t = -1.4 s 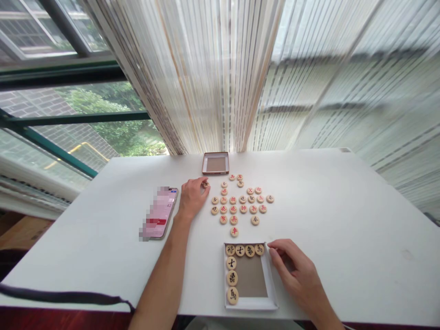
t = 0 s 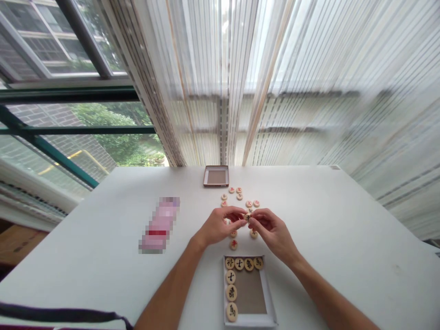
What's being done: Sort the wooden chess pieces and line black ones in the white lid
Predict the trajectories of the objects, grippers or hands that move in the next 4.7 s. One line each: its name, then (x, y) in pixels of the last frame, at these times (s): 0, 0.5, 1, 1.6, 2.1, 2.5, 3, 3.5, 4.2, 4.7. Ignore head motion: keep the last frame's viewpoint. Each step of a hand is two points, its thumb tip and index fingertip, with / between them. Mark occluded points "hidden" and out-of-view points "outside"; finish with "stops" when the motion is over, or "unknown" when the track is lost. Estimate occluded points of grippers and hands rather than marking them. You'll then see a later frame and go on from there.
wooden chess piece with black 車 character: (247, 217) (243, 224) (242, 233) (253, 263) (249, 278) (250, 269) (249, 268) (247, 267) (241, 280) (240, 278)
left hand: (246, 223)/(248, 213) (243, 230)/(246, 219) (231, 248)/(234, 237) (226, 282)/(234, 274) (226, 284)/(233, 282) (225, 284)/(233, 280) (227, 298)/(234, 283) (225, 289)/(233, 281) (225, 287)/(232, 281) (225, 285)/(232, 281)
right hand: (251, 220)/(251, 218) (245, 233)/(245, 224) (243, 240)/(240, 231) (253, 262)/(255, 264) (248, 279)/(248, 281) (249, 275)/(245, 264) (251, 275)/(246, 263) (249, 272)/(247, 274) (244, 281)/(241, 283) (243, 279)/(241, 285)

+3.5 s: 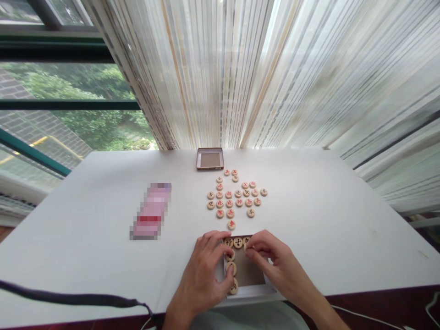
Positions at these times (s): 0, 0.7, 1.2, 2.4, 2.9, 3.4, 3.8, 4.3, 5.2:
wooden chess piece with black 車 character: (247, 245) (241, 257) stops
right hand: (249, 249)/(247, 250) (244, 257)/(242, 259) (243, 255)/(241, 261) (246, 259)/(242, 264) (255, 256)/(244, 250) (261, 260)/(246, 243) (261, 254)/(250, 240) (249, 265)/(238, 257) (243, 288)/(238, 294)

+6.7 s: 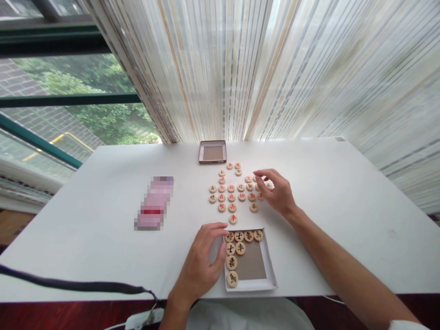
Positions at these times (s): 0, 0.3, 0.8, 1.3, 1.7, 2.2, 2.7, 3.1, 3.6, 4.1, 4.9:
wooden chess piece with black 炮 character: (241, 188) (241, 188) (241, 188) (241, 188) (242, 188) (241, 186) (241, 181) (249, 174) (245, 193) (241, 201) (241, 200)
left hand: (222, 244)/(229, 235) (232, 209)/(236, 202) (240, 179)/(240, 176) (245, 190)/(246, 185) (243, 190)/(244, 185) (243, 188)/(243, 186) (243, 183)/(243, 179) (252, 180)/(255, 174) (247, 201)/(250, 192) (242, 209)/(241, 196) (239, 208)/(241, 195)
right hand: (258, 178)/(254, 174) (271, 172)/(267, 169) (284, 165)/(279, 164) (283, 165)/(279, 165) (283, 165)/(279, 165) (282, 165)/(278, 165) (281, 166)/(278, 165) (263, 179)/(260, 176) (249, 195)/(250, 191) (246, 205)/(244, 199) (245, 207)/(241, 194)

